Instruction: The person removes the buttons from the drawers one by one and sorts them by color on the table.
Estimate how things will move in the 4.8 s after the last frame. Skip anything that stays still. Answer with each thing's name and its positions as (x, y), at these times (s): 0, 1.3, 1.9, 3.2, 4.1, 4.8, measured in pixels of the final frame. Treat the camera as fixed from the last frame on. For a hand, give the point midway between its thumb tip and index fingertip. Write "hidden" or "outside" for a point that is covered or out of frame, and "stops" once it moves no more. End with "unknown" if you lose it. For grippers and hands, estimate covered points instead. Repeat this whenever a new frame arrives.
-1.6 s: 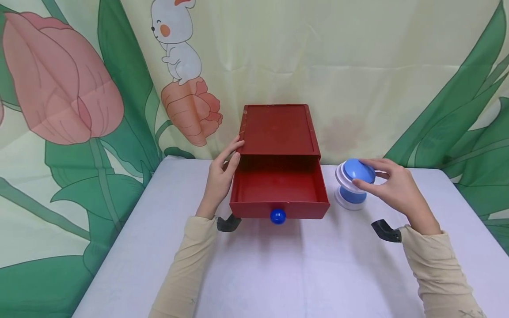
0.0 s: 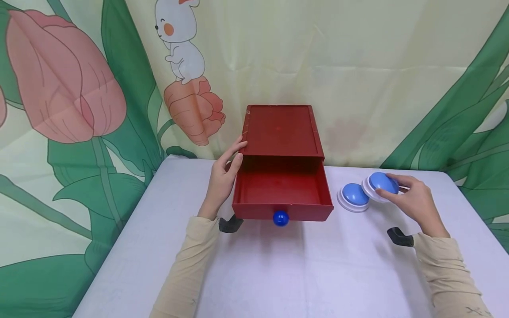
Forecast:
blue button with white base: (381, 186) (387, 196) (387, 195) (391, 198) stops
right hand: (386, 183) (391, 192) (389, 193) (386, 181) (373, 178) (358, 189)

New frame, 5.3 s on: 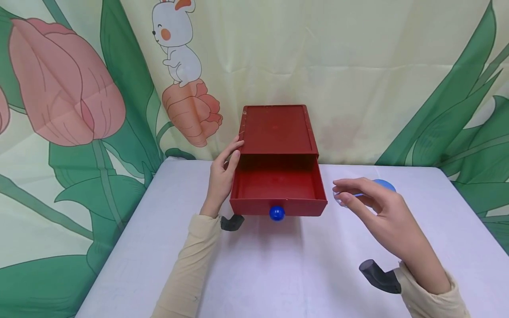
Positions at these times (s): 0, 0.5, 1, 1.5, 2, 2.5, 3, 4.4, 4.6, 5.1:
red drawer with blue knob: (278, 188) (278, 188) (278, 188) (278, 188) (278, 188) (278, 187) (278, 186) (278, 175) (278, 174) (277, 170)
right hand: (341, 193) (323, 207) (308, 215) (294, 218) (284, 219) (280, 219) (280, 215) (279, 195) (279, 191) (278, 181)

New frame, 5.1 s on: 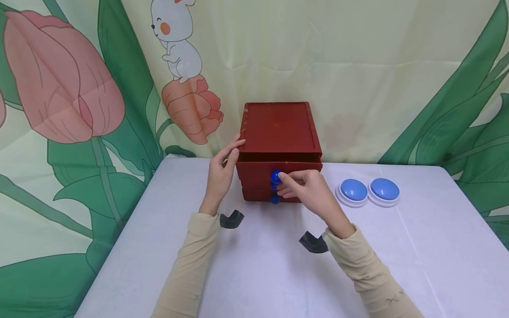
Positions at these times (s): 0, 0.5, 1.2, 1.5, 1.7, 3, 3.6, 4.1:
right hand: (280, 181) (280, 173) (280, 170) (283, 173) (286, 177) (278, 188) (277, 193) (278, 201)

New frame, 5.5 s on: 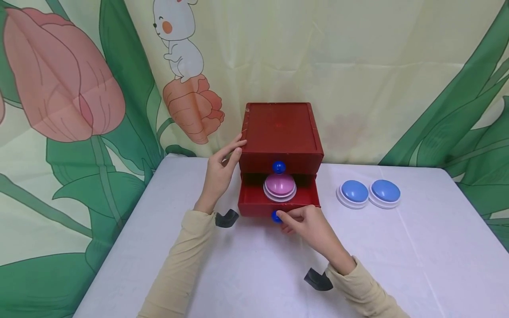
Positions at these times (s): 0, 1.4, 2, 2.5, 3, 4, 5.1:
right hand: (280, 221) (280, 232) (278, 233) (277, 234) (277, 237) (277, 238) (296, 214)

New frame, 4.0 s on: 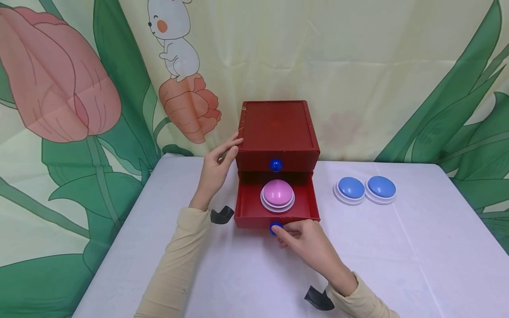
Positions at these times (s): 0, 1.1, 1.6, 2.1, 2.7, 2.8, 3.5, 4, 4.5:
right hand: (275, 235) (293, 211) (291, 200) (283, 196) (277, 195) stops

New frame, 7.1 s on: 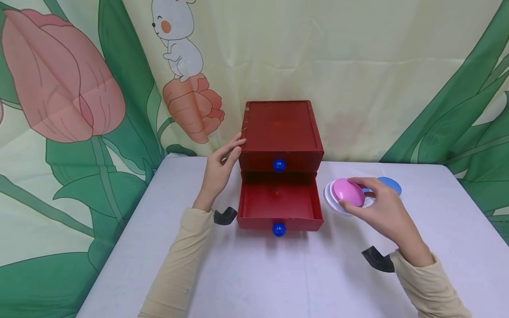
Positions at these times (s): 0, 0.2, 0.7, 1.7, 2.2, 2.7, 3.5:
pink button with white base: (345, 194) (349, 197) (355, 204) (364, 216) (365, 218) stops
right hand: (349, 193) (352, 195) (358, 202) (365, 214) (367, 218) (367, 217) (363, 208)

